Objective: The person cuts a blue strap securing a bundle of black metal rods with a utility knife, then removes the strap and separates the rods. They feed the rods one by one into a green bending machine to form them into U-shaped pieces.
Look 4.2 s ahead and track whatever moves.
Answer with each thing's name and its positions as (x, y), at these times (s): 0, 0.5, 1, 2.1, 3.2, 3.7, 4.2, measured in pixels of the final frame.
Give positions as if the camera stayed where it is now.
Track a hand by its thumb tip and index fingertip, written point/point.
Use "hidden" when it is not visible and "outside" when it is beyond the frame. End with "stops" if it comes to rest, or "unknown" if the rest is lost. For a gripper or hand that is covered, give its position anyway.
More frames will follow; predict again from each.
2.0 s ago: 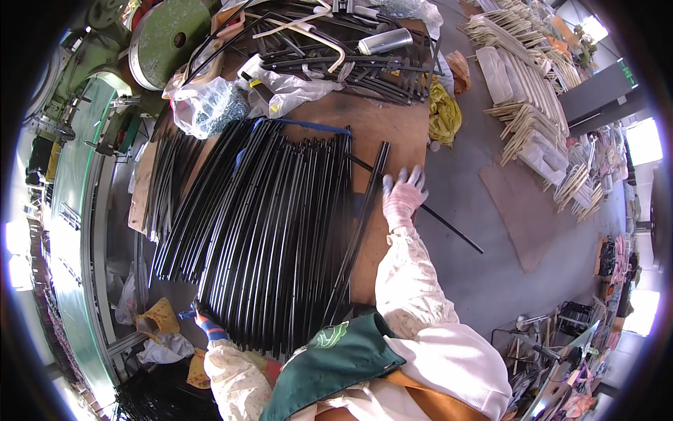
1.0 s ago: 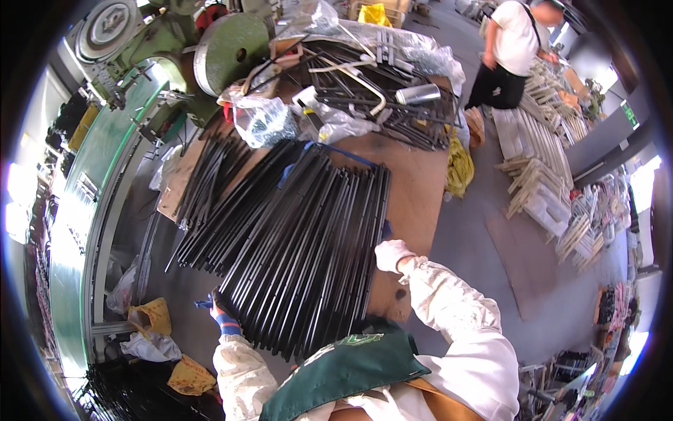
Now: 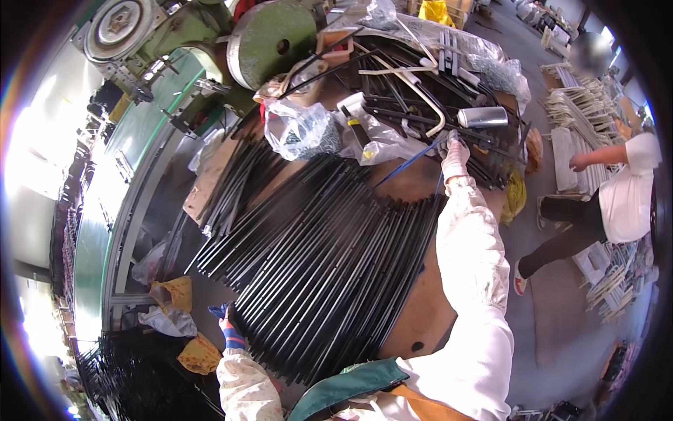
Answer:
long blue strap: (405, 165) (424, 137) (458, 93) (195, 378) hidden (268, 396) (251, 417)
folded blue strap: (217, 310) (212, 316) (210, 305) (232, 350) (289, 352) (244, 413) (202, 405)
pile of long black rods: (321, 268) (321, 268) (321, 268) (321, 268) (334, 263) (339, 273) (344, 267)
left hand: (230, 304)/(229, 303) (222, 310)/(223, 311) (210, 302)/(211, 301) (235, 351)/(235, 340) (289, 337)/(295, 329) (245, 403)/(247, 398) (203, 399)/(206, 393)
right hand: (453, 127)/(450, 135) (500, 76)/(499, 74) outside (433, 273)/(448, 254) (408, 290)/(422, 272) (404, 336)/(421, 326) (277, 413)/(277, 407)

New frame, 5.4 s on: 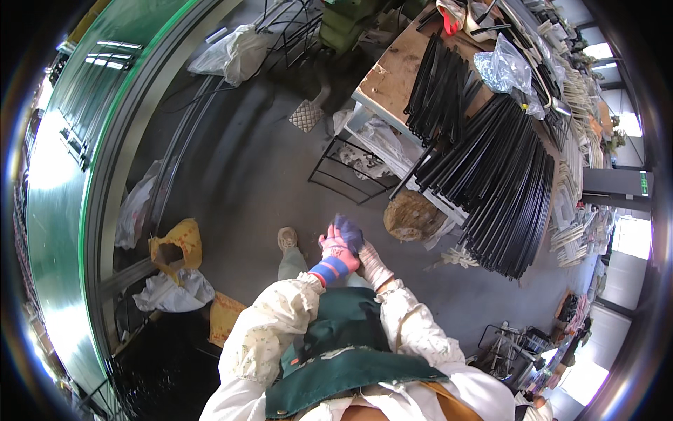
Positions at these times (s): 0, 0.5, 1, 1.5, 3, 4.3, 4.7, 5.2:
long blue strap: (348, 232) (433, 162) hidden hidden hidden hidden hidden hidden
pile of short black bars: (440, 89) (440, 89) (440, 89) (440, 89) (464, 63) (541, 48) stops
clear plastic bag of rivets: (503, 69) (503, 69) (503, 69) (503, 69) (503, 69) (468, 46) (510, 55) (510, 55)
white mallet with black and yellow handle: hidden hidden hidden hidden (530, 62) (514, 64) (513, 75) (517, 83)
left hand: (357, 259)/(350, 228) (311, 229)/(317, 217) (280, 245)/(286, 235) (271, 175)/(277, 177) (446, 75)/(467, 65) (487, 7)/(483, 5) (511, 43)/(521, 33) (440, 134)/(468, 148)
right hand: (352, 237)/(345, 233) (424, 169)/(428, 159) (423, 193)/(430, 187) (425, 222)/(422, 219) (438, 113)/(447, 116) (509, 86)/(518, 96) (512, 97)/(513, 104) (500, 104)/(507, 109)

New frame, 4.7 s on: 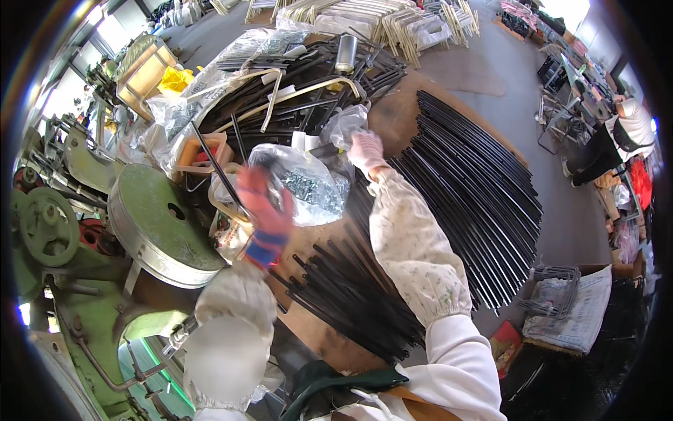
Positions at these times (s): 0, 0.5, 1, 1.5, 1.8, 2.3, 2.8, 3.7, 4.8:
pile of long black rods: (463, 195) (467, 207) (463, 209) (437, 212) (434, 208) (430, 218) (430, 231) (417, 237) (420, 236)
clear plastic bag of rivets: (303, 187) (303, 187) (303, 187) (303, 187) (303, 187) (303, 187) (303, 187) (288, 174) (297, 179)
white mallet with black and yellow handle: (321, 151) (336, 147) stops
left hand: (286, 187)/(266, 166) (400, 297)/(417, 259) (403, 309)/(418, 273) (398, 315)/(417, 282) (417, 317)/(438, 278) (425, 327)/(430, 281) (422, 339)/(423, 303) (335, 186)/(335, 180) (389, 166)/(388, 148)
right hand: (347, 145)/(354, 142) (361, 179)/(365, 164) (358, 188)/(362, 177) (486, 136)/(499, 132) (483, 136)/(493, 136) (478, 145)/(489, 144) (474, 160)/(485, 158) (475, 159)/(483, 161) (479, 167)/(479, 163)

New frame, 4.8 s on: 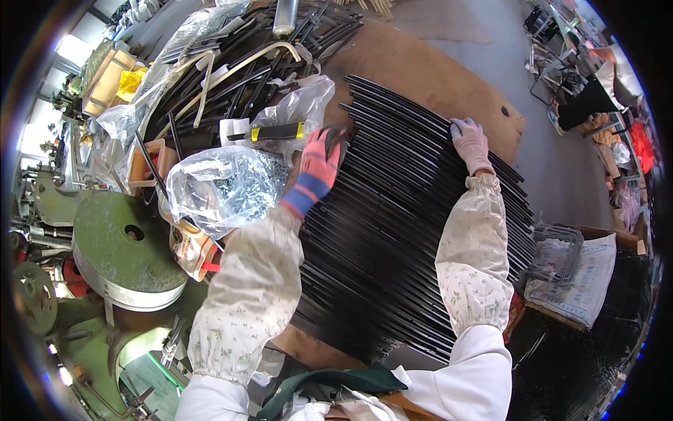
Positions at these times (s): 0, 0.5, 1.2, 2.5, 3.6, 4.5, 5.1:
pile of long black rods: (394, 210) (410, 208) (395, 217) (400, 208) (403, 197) (394, 212) (409, 207)
left hand: (336, 144)/(330, 124) (374, 101)/(370, 91) (276, 297)/(253, 282) (255, 306)/(233, 300) (249, 300)/(227, 293) (256, 304)/(235, 296) (255, 293)/(236, 287)
right hand: (454, 126)/(453, 121) (459, 141)/(459, 134) (456, 125)/(462, 119) (472, 129)/(474, 121) (454, 106)/(466, 101) (350, 87)/(355, 85) (284, 202)/(289, 200)

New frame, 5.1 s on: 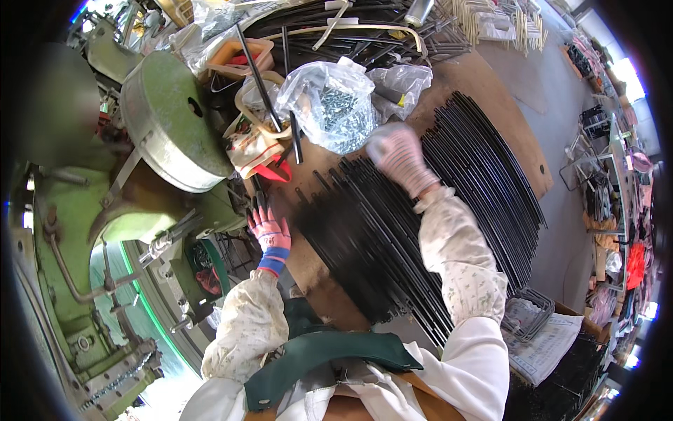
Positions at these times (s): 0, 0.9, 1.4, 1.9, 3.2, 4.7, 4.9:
pile of long black rods: (436, 205) (436, 205) (436, 205) (455, 222) (420, 268) stops
handful of short black bars: hidden hidden hidden hidden (367, 282) (328, 305) (282, 301)
left hand: (283, 219)/(268, 205) (302, 214)/(292, 195) (340, 183)/(331, 166) (363, 168)/(350, 149) (282, 308)/(287, 305) (328, 312)/(319, 300) (266, 292)/(270, 282)
right hand: (373, 145)/(375, 146) (310, 234)/(306, 221) (364, 317)/(377, 302) (469, 322)/(473, 318) (371, 280)/(373, 279) (337, 305)/(331, 291) (338, 281)/(337, 274)

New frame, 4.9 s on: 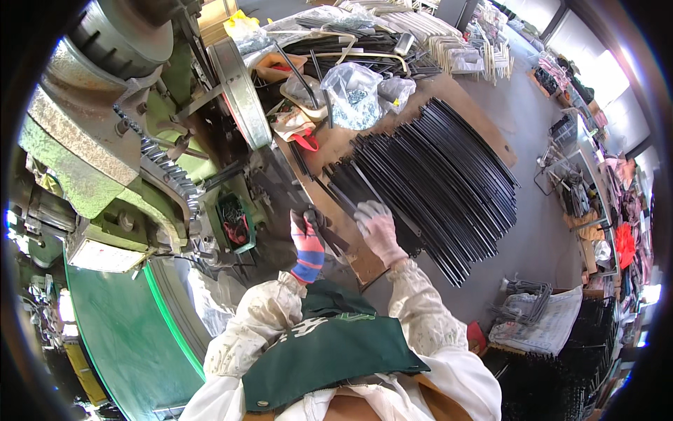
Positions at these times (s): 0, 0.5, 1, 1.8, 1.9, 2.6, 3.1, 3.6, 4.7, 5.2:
handful of short black bars: (318, 223) (317, 202) (256, 291) (202, 283) (198, 272) (186, 255) (191, 257) (196, 263) (192, 265) (201, 272)
single long black rod: hidden (403, 175) (309, 200) (264, 207) (261, 208) (267, 196) (271, 196) (273, 204) (266, 210) (251, 207)
left hand: (305, 212)/(308, 206) (324, 208)/(330, 204) (265, 299)/(261, 295) (194, 272)/(198, 265) (188, 263)/(192, 254) (192, 244)/(198, 248) (190, 241)/(194, 243) (193, 241)/(198, 250) (190, 252)/(199, 249) (194, 249)/(200, 254)
right hand: (360, 223)/(358, 216) (400, 178)/(401, 179) (295, 208)/(290, 200) (249, 223)/(238, 212) (247, 224)/(235, 212) (253, 218)/(243, 207) (254, 217)/(246, 207) (254, 223)/(241, 213) (243, 225)/(243, 218) (242, 217)/(246, 212)

